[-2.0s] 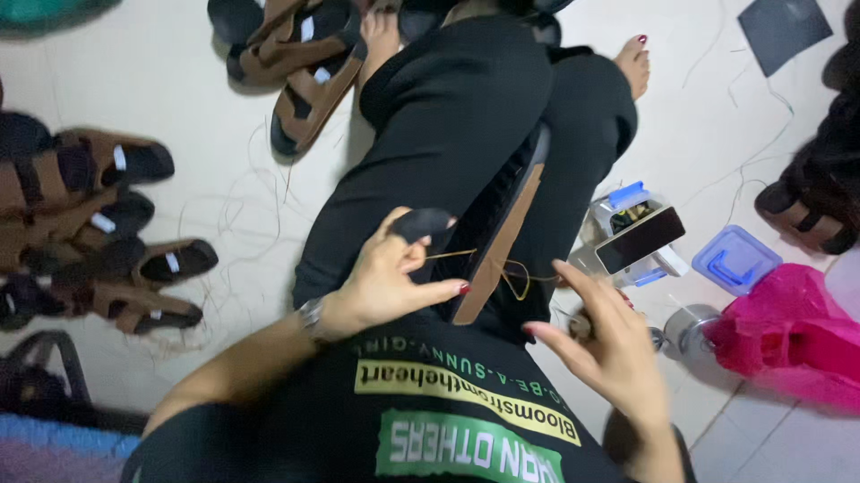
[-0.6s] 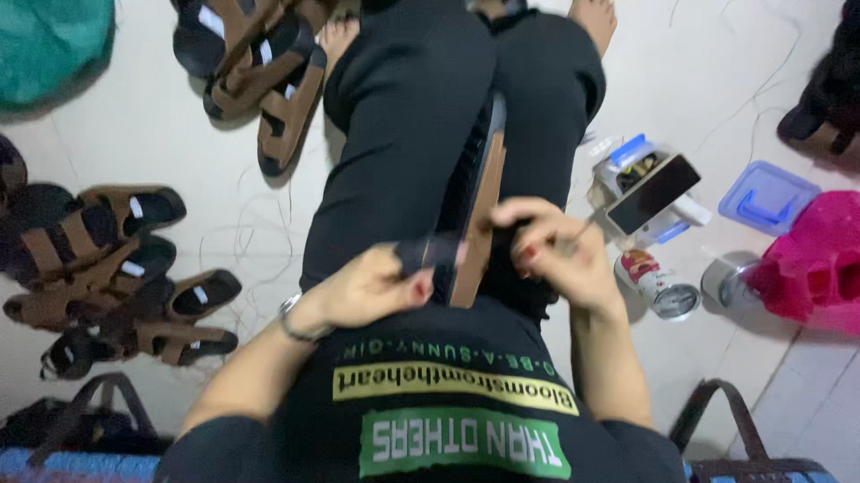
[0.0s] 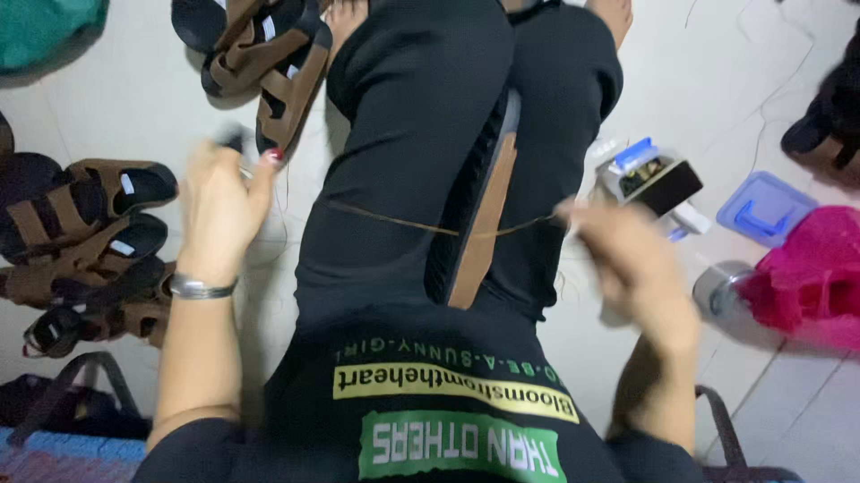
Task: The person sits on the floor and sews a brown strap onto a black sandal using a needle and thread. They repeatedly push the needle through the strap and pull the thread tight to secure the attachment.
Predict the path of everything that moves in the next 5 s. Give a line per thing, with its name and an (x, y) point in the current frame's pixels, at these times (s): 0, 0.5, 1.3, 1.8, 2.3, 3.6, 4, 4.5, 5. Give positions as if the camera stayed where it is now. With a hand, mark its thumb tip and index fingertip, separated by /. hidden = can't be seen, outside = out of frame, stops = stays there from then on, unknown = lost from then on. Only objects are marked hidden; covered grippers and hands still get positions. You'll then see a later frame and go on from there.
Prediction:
sewing awl needle with handle: (597, 247) (527, 240) (513, 253) (511, 252) (551, 269) (568, 219) (554, 258) (528, 236) (510, 244)
brown sewing thread: (513, 228) (522, 230) (449, 251) (471, 234) (506, 229) (458, 241) (444, 231) stops
left hand: (273, 161)/(245, 181) (448, 283)/(430, 208) (438, 267)/(401, 265) (469, 266)/(454, 236) (456, 270)/(446, 204) (453, 263)/(417, 270) (255, 156)/(223, 164) (449, 270)/(406, 213) (456, 275)/(418, 206)
right hand: (591, 244)/(566, 218) (524, 249)/(488, 231) (506, 267)/(505, 258) (514, 265)/(492, 243) (516, 292)/(518, 285) (530, 195)/(530, 208) (555, 263)/(518, 221) (522, 251)/(486, 222) (498, 251)/(473, 221)

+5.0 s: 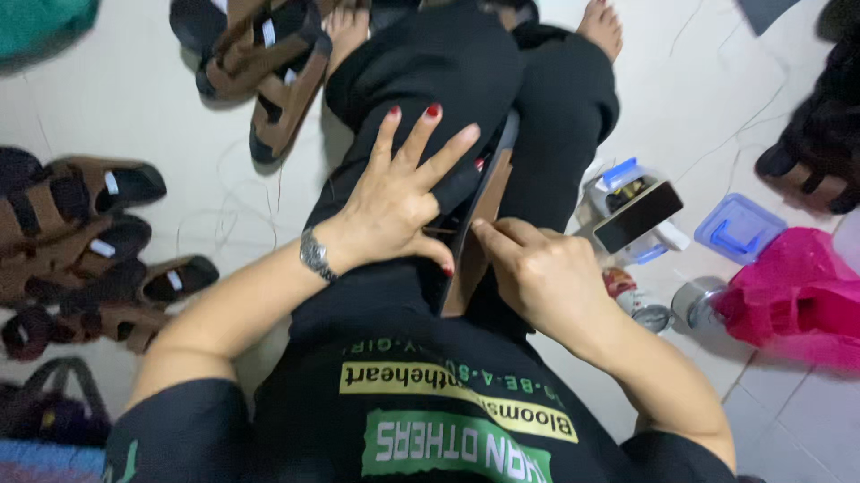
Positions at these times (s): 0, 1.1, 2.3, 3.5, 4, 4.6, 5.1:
black sandal with brown strap: (481, 217) (488, 219) (488, 219) (488, 219) (473, 244) (476, 254) (480, 242)
sewing awl needle with handle: (513, 244) (547, 281) (563, 251) (590, 245) (523, 262) (527, 272) (515, 259)
brown sewing thread: (443, 231) (496, 241) (495, 228) (506, 232) (440, 253) (444, 262) (454, 250)
left hand: (457, 274)/(422, 205) (462, 271)/(438, 195) (436, 280)/(455, 279) (364, 261)/(357, 254) (445, 301)/(412, 241) (455, 307)/(434, 235) (454, 255)/(410, 244)
right hand: (502, 251)/(478, 221) (509, 275)/(508, 264) (523, 246)/(523, 248) (552, 236)/(559, 220) (513, 274)/(481, 243) (525, 299)/(485, 249) (503, 269)/(500, 258)

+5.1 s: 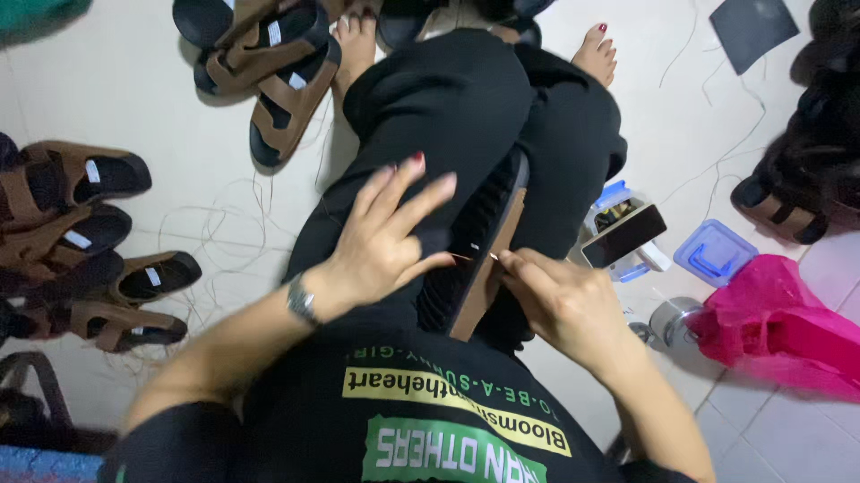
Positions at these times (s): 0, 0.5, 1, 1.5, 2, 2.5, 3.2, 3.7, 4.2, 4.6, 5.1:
sewing awl needle with handle: (519, 268) (514, 264) (547, 295) (597, 305) (787, 303) (586, 258) (540, 264) (538, 275) (524, 260) (517, 258) (555, 295)
brown sewing thread: (460, 256) (465, 248) (491, 271) (523, 277) (525, 263) (505, 256) (444, 248) (452, 257) (466, 265) (466, 243) (497, 259)
left hand: (460, 261)/(415, 249) (477, 284)/(463, 251) (458, 294)/(453, 229) (479, 302)/(437, 280) (274, 163)/(251, 176) (462, 277)/(456, 251) (436, 263)/(386, 218) (463, 302)/(432, 234) (452, 290)/(456, 241) (474, 285)/(457, 253) (466, 294)/(439, 251)
right hand: (506, 278)/(504, 267) (516, 268)/(498, 251) (502, 298)/(503, 286) (561, 298)/(555, 300) (794, 264)/(805, 252) (553, 261)/(542, 270) (534, 271)/(505, 243) (543, 295)/(502, 254) (519, 272)/(524, 269) (520, 273)/(504, 254) (522, 299)/(521, 291)

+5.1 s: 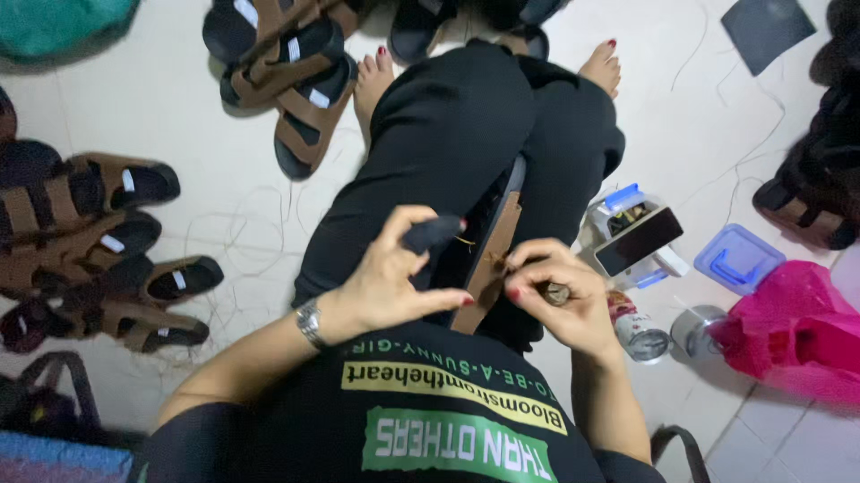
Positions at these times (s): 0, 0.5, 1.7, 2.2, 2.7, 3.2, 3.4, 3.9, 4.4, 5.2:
sewing awl needle with handle: (552, 291) (603, 291) (687, 224) (538, 257) (522, 261) (521, 250) (517, 250) (559, 293) (567, 279) (560, 282)
brown sewing thread: (494, 258) (516, 256) (516, 242) (450, 249) (450, 250) (470, 262) (479, 247) (500, 249) (517, 249) (498, 248)
left hand: (464, 292)/(438, 250) (409, 234)/(399, 233) (269, 190)/(242, 183) (455, 292)/(433, 222) (470, 298)/(431, 229) (443, 276)/(461, 262) (473, 262)/(469, 233) (456, 286)/(440, 211) (457, 260)/(457, 217) (426, 281)/(437, 253)
right hand: (519, 296)/(519, 288) (596, 272)/(600, 259) (643, 225)/(665, 197) (531, 269)/(503, 240) (525, 279)/(492, 242) (517, 257)/(523, 258) (513, 255)/(510, 245) (518, 291)/(522, 273) (536, 272)/(535, 266) (524, 268)/(523, 264)

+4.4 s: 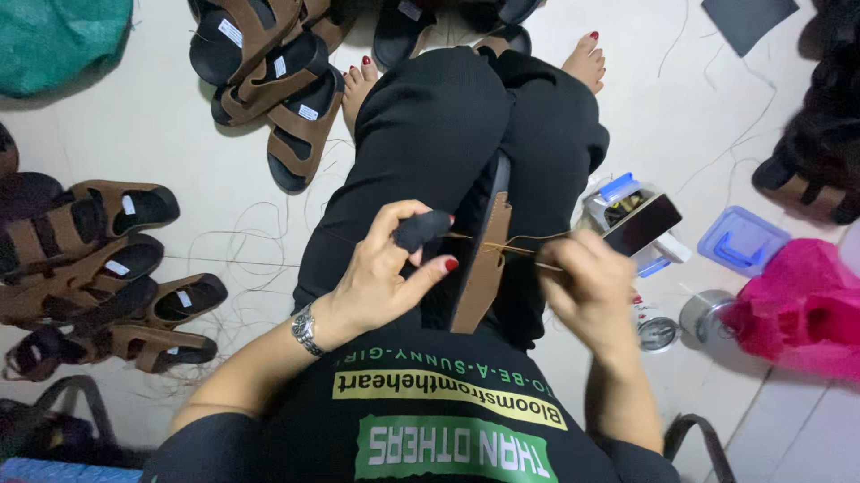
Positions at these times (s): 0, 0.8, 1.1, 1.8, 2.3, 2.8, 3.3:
sewing awl needle with handle: (562, 272) (552, 277) (575, 231) (531, 245) (534, 252) (513, 245) (506, 245)
brown sewing thread: (508, 246) (488, 247) (485, 241) (441, 239) (447, 242) (455, 238) (463, 236)
left hand: (447, 261)/(444, 218) (419, 283)/(429, 255) (456, 265)/(417, 252) (437, 274)/(395, 231) (463, 283)/(424, 221) (458, 274)/(404, 241) (464, 266)/(448, 253)
right hand: (530, 267)/(529, 261) (514, 264)/(514, 260) (541, 229)/(535, 242) (527, 260)/(498, 230) (529, 272)/(493, 230) (507, 254)/(517, 252) (509, 253)/(494, 238)

